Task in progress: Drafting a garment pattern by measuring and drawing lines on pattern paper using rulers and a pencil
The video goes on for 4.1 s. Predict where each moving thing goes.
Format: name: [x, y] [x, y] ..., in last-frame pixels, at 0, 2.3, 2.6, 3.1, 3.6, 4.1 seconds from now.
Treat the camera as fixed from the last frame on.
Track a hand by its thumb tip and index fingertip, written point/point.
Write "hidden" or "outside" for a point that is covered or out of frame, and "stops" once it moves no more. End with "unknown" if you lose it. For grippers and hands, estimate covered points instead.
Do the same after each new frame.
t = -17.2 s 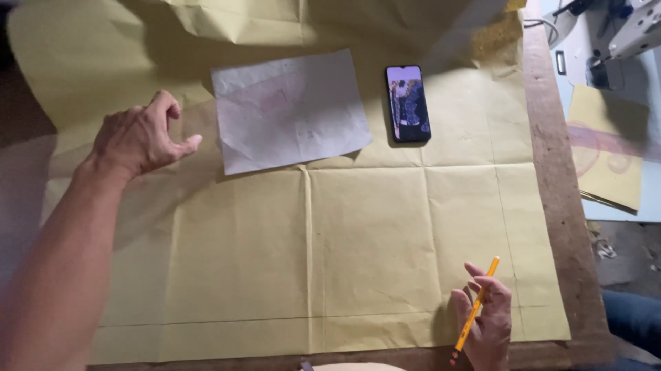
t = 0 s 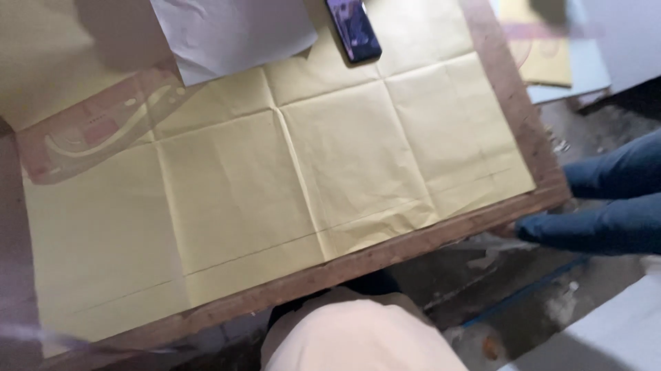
yellow pencil: hidden [406, 266] [403, 255] [442, 231] [483, 179] [480, 192]
lilac measuring tape: [41, 336] [185, 262] [331, 254] [363, 242] [371, 220] [371, 220]
right hand: [472, 178]/[474, 178] [380, 269]/[381, 265] [375, 264]/[375, 256] [418, 245]/[416, 247] [472, 188]/[473, 199] [479, 191]/[483, 183]

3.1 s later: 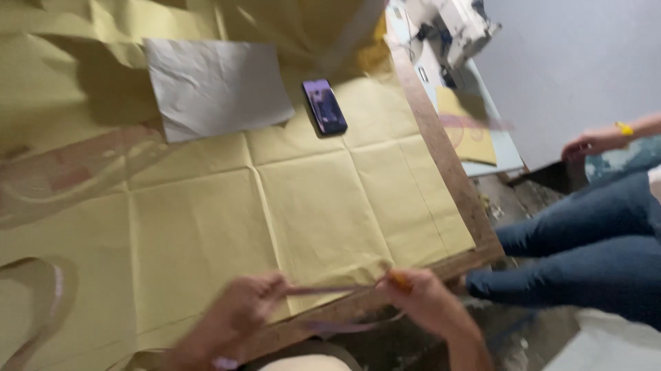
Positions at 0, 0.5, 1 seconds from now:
yellow pencil: [399, 279] [432, 235] [431, 247]
lilac measuring tape: [328, 290] [336, 270] [336, 271]
left hand: [299, 299]/[282, 313] [255, 292]/[248, 308] [251, 294]/[238, 313]
right hand: [378, 293]/[377, 295] [424, 243]/[425, 253] [430, 246]/[433, 239]

